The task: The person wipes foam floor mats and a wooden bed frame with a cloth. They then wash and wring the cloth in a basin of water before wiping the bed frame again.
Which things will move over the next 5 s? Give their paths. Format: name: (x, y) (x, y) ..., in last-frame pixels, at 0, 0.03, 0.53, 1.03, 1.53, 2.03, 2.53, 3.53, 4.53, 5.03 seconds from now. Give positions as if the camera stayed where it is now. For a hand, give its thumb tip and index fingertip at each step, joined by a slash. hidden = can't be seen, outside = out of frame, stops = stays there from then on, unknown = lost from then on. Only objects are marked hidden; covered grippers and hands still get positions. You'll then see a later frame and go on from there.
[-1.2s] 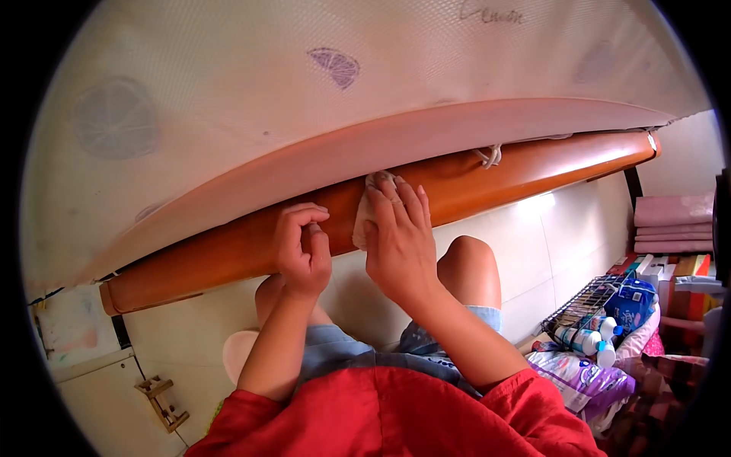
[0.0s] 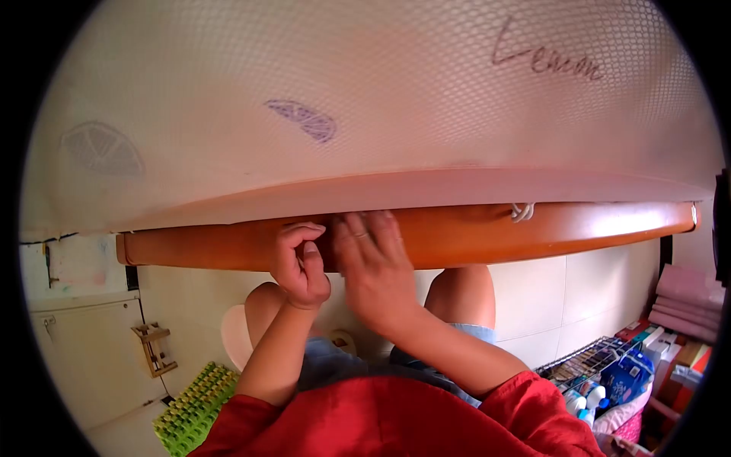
small white cloth: (352, 238) (347, 238) (390, 233) (325, 240) (391, 246) (302, 243) (332, 238) (368, 234) (422, 233) (412, 229)
left hand: (307, 245)/(314, 232) (308, 244)/(314, 231) (306, 246)/(315, 231) (302, 259)/(304, 237) (301, 265)/(302, 239) (293, 312)/(295, 302) (339, 309)/(349, 270) (380, 305)/(387, 268) (377, 267)/(386, 261) (373, 255)/(379, 262)
right hand: (350, 256)/(351, 219) (344, 257)/(344, 219) (391, 262)/(389, 233) (326, 281)/(316, 246) (394, 272)/(381, 250) (308, 277)/(293, 247) (330, 282)/(325, 243) (361, 280)/(361, 239) (408, 257)/(424, 220) (404, 260)/(410, 224)

